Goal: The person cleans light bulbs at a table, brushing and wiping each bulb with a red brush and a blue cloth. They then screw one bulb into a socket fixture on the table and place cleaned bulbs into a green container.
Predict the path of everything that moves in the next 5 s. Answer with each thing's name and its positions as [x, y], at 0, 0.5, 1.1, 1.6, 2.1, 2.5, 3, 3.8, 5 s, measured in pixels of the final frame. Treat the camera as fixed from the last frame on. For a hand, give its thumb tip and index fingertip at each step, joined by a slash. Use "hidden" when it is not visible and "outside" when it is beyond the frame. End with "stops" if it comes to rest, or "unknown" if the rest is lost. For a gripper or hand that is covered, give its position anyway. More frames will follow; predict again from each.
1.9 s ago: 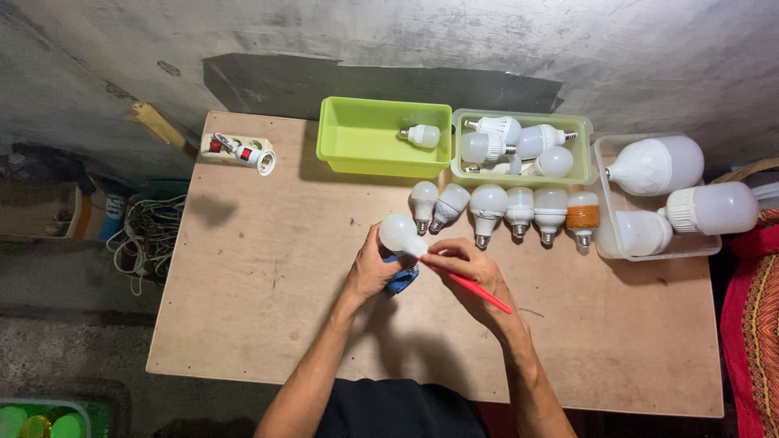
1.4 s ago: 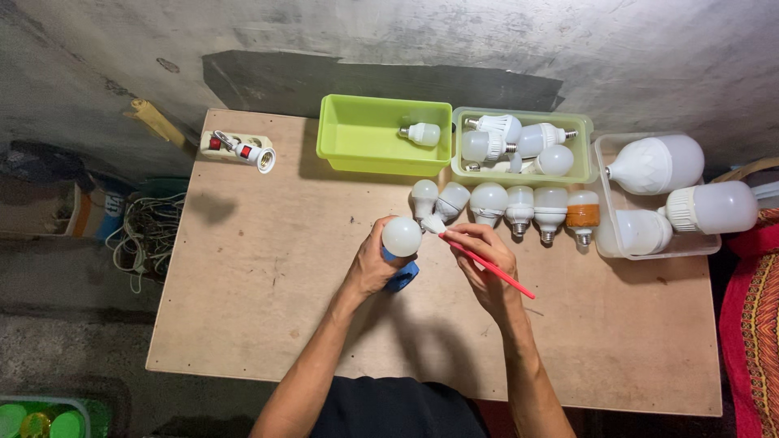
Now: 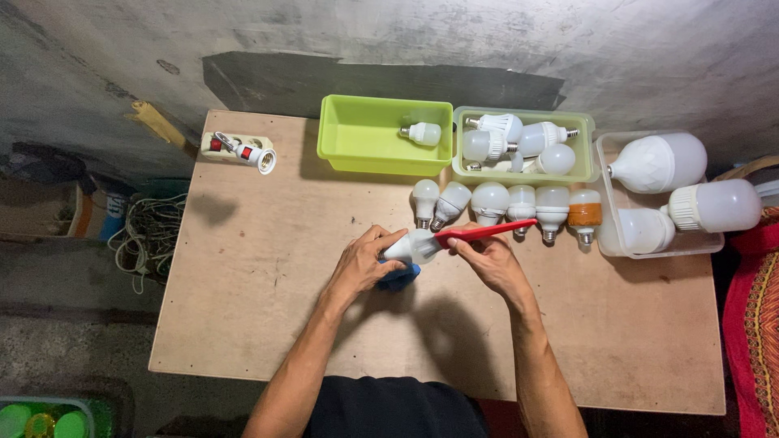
red brush with white bristles: [472, 234] [453, 262] [467, 249] [471, 241] [463, 245] [462, 250] [445, 270] [450, 227] [468, 235]
left hand: [404, 271]/[405, 233] [389, 241]/[397, 226] [399, 266]/[410, 244] [419, 275]/[411, 245] [423, 280]/[407, 234] [421, 276]/[403, 238] [425, 271]/[408, 225] [398, 269]/[418, 234] [422, 266]/[402, 226]
right hand: [452, 240]/[446, 237] [438, 275]/[430, 262] [435, 257]/[427, 241] [451, 246]/[445, 230] [440, 254]/[434, 244] [444, 252]/[434, 238] [429, 276]/[416, 261] [443, 238]/[437, 225] [445, 243]/[438, 240]

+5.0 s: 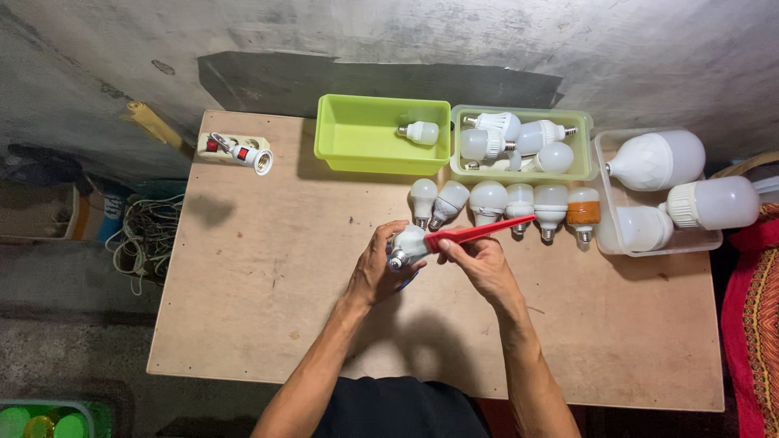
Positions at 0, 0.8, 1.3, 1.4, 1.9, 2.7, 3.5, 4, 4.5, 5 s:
red brush with white bristles: [469, 234] hidden hidden hidden hidden hidden hidden hidden hidden [506, 256]
left hand: [422, 265]/[402, 225] [430, 275]/[411, 255] [423, 265]/[403, 237] [418, 256]/[403, 240] [401, 250]/[414, 239] [410, 250]/[409, 239] [413, 260]/[415, 237] [405, 265]/[415, 238] [406, 257]/[402, 233] [410, 257]/[404, 235]
right hand: [446, 242]/[438, 239] [434, 262]/[427, 246] [441, 255]/[432, 238] [454, 246]/[445, 228] [442, 248]/[437, 233] [446, 249]/[441, 236] [451, 250]/[442, 237] [450, 258]/[439, 245] [447, 255]/[435, 236] [458, 239]/[453, 224]

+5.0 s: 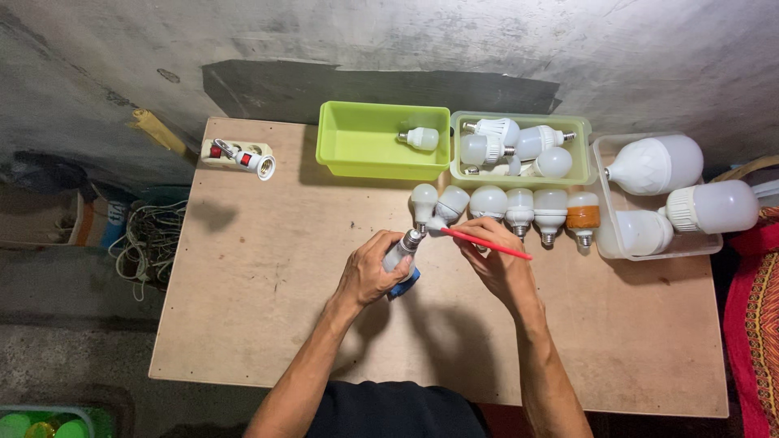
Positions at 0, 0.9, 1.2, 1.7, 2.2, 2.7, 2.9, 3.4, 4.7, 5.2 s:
white LED light bulb: [400, 253] [400, 254] [401, 256] [397, 276] [374, 268] [368, 276] [370, 279] [373, 278] [391, 267] [400, 273]
red brush with white bristles: [478, 241] [473, 234] [474, 229] [448, 224] [413, 259] [410, 257] [437, 268] stops
blue cloth: [403, 279] [403, 279] [403, 279] [403, 279] [403, 279] [403, 279] [403, 279] [376, 238] [390, 227] [420, 220]
left hand: [409, 259]/[402, 237] [416, 267]/[412, 237] [410, 270]/[412, 241] [397, 260]/[408, 243] [378, 249]/[385, 245] [376, 258]/[377, 255] [379, 269]/[377, 259] [384, 276]/[379, 267] [404, 272]/[403, 253] [404, 260]/[401, 250]
right hand: [456, 241]/[450, 226] [446, 252]/[439, 241] [442, 248]/[433, 236] [438, 249]/[429, 238] [428, 276]/[431, 266] [434, 276]/[438, 268] [409, 271]/[419, 265] [402, 261]/[401, 231] [419, 271]/[406, 240] [419, 262]/[414, 243]

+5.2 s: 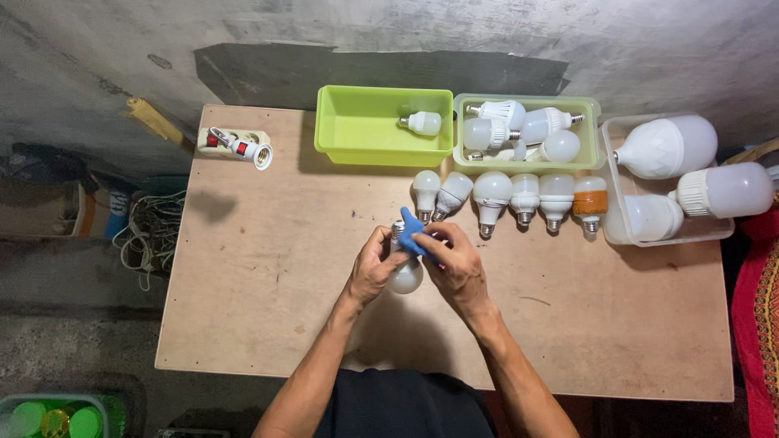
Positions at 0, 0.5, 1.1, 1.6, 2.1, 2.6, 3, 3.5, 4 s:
white LED light bulb: [403, 264] [399, 259] [410, 250] [407, 247] [402, 250] [400, 252] [401, 265] [407, 265] [412, 269]
blue cloth: [414, 235] [428, 237] [453, 246] [444, 242] [432, 239] [439, 228] [426, 244] [437, 242] [432, 249]
left hand: [408, 252]/[404, 241] [401, 253]/[404, 232] [405, 264]/[422, 244] [409, 261]/[421, 238] [408, 263]/[411, 236] [408, 257]/[408, 237] [393, 248]/[413, 241] stops
right hand: [422, 254]/[417, 235] [432, 250]/[423, 223] [460, 248]/[447, 237] [457, 254]/[438, 238] [437, 263]/[429, 247] [437, 260]/[423, 248] [431, 255]/[422, 232] [442, 250]/[434, 223] [440, 259]/[430, 237]

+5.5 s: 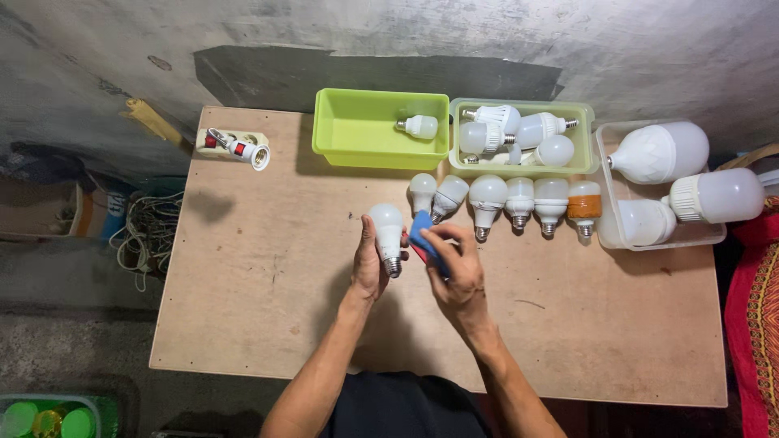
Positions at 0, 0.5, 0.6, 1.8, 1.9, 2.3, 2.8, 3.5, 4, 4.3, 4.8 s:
white LED light bulb: [388, 236] [388, 235] [390, 238] [400, 243] [402, 247] [399, 252] [412, 249] [413, 250] [411, 273] [407, 265] [396, 240]
blue cloth: [426, 240] [403, 253] [405, 252] [434, 241] [428, 252] [428, 250] [437, 254] [440, 251] [436, 273] [432, 255] [411, 261]
left hand: [361, 218]/[397, 221] [392, 224]/[386, 214] [396, 225]/[385, 206] [396, 236]/[378, 217] [406, 243]/[395, 228] [404, 251]/[389, 237] [433, 272]/[421, 232] [413, 264]/[412, 217] [403, 291]/[424, 247] [402, 284]/[406, 250] [377, 227]/[401, 220]
right hand: [431, 260]/[426, 234] [401, 274]/[393, 256] [407, 270]/[398, 250] [432, 252]/[433, 233] [421, 254]/[425, 235] [424, 254]/[421, 235] [434, 253]/[431, 237] [434, 253]/[433, 238] [428, 284]/[419, 272] [430, 274]/[417, 260] [409, 272]/[402, 257]

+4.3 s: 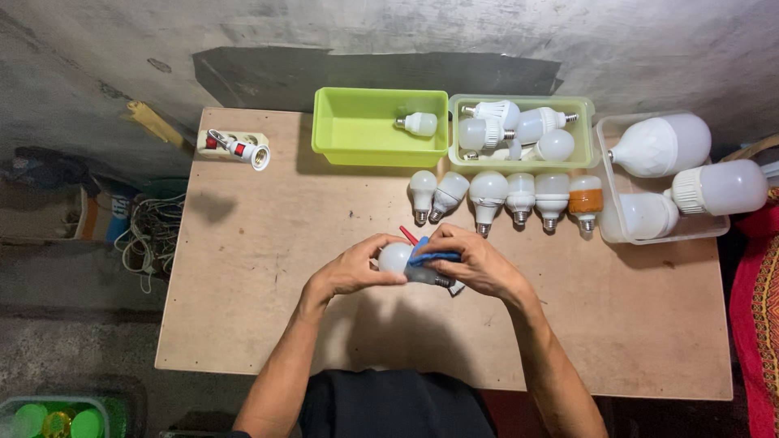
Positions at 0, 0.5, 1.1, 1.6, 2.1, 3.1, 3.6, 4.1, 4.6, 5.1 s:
white LED light bulb: [407, 264] [395, 240] [405, 237] [400, 236] [410, 244] [413, 261] [406, 257] [401, 254] [393, 233] [390, 222]
blue cloth: [431, 254] [409, 260] [436, 233] [406, 261] [437, 233] [416, 244] [416, 232] [415, 224] [415, 236] [411, 238]
left hand: [402, 283]/[405, 250] [375, 227]/[400, 219] [423, 266]/[407, 222] [416, 248]/[405, 220] [414, 249]/[405, 224] [399, 257]/[403, 239] [406, 261]/[398, 237] [414, 261]/[417, 246] [414, 256]/[410, 232] [409, 247]/[394, 224]
right hand: [429, 273]/[416, 259] [408, 272]/[400, 257] [429, 230]/[432, 219] [401, 257]/[398, 241] [428, 229]/[425, 221] [412, 256]/[409, 244] [414, 257]/[404, 245] [417, 250]/[404, 232] [414, 256]/[412, 230] [404, 271]/[407, 248]

